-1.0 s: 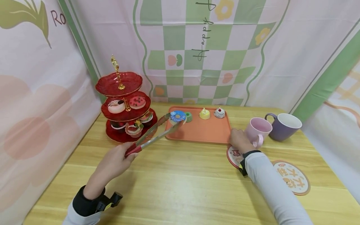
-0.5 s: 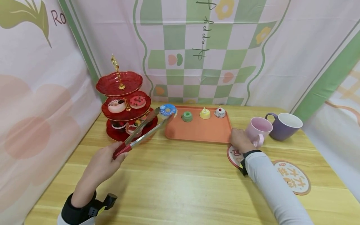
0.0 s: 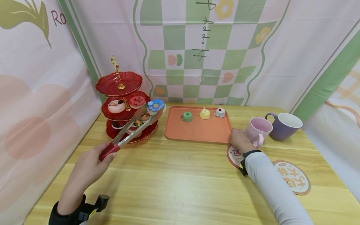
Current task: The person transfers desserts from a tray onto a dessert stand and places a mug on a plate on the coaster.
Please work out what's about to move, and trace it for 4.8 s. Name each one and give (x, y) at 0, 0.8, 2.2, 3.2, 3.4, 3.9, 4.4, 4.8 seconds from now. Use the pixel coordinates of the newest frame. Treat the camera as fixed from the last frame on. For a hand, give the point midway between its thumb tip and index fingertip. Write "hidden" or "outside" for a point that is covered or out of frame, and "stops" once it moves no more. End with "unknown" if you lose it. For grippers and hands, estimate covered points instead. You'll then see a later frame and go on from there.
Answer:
metal tongs with red handle: (128, 131) (107, 133) (102, 134) (140, 131) (145, 130) (156, 128) (165, 126) (168, 126)
blue frosted donut: (156, 106) (133, 105) (130, 112) stops
left hand: (120, 151) (97, 153) (91, 155) (130, 147) (136, 146) (148, 140) (159, 140) (162, 138)

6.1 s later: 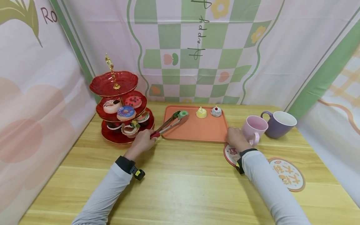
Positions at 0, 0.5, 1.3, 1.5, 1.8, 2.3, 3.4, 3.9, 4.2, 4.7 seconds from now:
metal tongs with red handle: (167, 126) (161, 124) (150, 122) (146, 121) (140, 116) (135, 110) (110, 102) stops
small green bundt cake: (183, 114) (180, 110) (172, 104) (168, 101) (164, 94) (159, 83) (128, 72) (124, 73) (127, 80) (127, 80)
left hand: (162, 137) (157, 136) (142, 135) (138, 133) (133, 131) (126, 128) (102, 122) (100, 124) stops

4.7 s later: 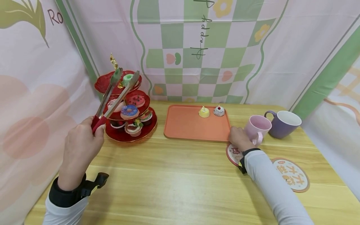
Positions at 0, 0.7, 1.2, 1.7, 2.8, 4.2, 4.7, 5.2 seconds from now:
metal tongs with red handle: (112, 103) (126, 105) (141, 110) (154, 116) (176, 120) (189, 120) stops
left hand: (104, 124) (118, 126) (133, 128) (146, 132) (169, 134) (184, 131) stops

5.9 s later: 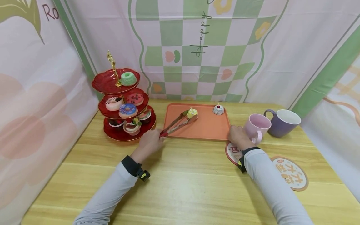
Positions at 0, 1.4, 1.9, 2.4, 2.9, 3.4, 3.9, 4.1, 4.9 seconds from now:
metal tongs with red handle: (176, 124) (149, 119) (135, 111) (122, 108) (102, 108) (86, 111) (75, 108) (76, 105) (78, 103)
small yellow cake: (192, 114) (171, 99) (159, 86) (149, 79) (128, 73) (112, 74) (99, 73) (99, 71) (104, 79)
left hand: (169, 138) (139, 134) (125, 129) (112, 131) (92, 134) (78, 137) (66, 135) (67, 133) (70, 129)

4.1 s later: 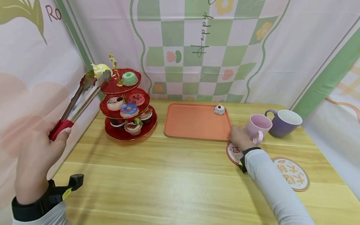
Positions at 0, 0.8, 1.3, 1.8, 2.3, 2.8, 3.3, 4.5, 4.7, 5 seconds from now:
metal tongs with red handle: (78, 105) (80, 103) (80, 104) (92, 107) (114, 109) (141, 115) (153, 117) (184, 117) (188, 117) (194, 119)
small yellow cake: (101, 71) (106, 79) stops
left hand: (69, 132) (72, 128) (71, 131) (83, 133) (104, 131) (131, 130) (145, 129) (177, 128) (180, 129) (186, 130)

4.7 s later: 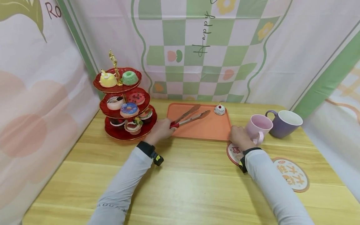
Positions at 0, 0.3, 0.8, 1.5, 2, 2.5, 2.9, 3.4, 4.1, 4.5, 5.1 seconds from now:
metal tongs with red handle: (188, 117) (195, 119) (201, 118) (206, 116) (206, 116) (206, 117) (202, 117) (200, 119) (186, 127) (173, 131) (161, 134)
small white cake with cherry: (220, 110) (220, 110) (220, 110) (219, 110) (219, 110) (219, 110) (215, 110) (214, 110) (205, 117) (194, 120) (184, 121)
left hand: (180, 129) (187, 130) (194, 129) (200, 127) (201, 127) (200, 128) (195, 129) (192, 131) (177, 140) (165, 145) (152, 149)

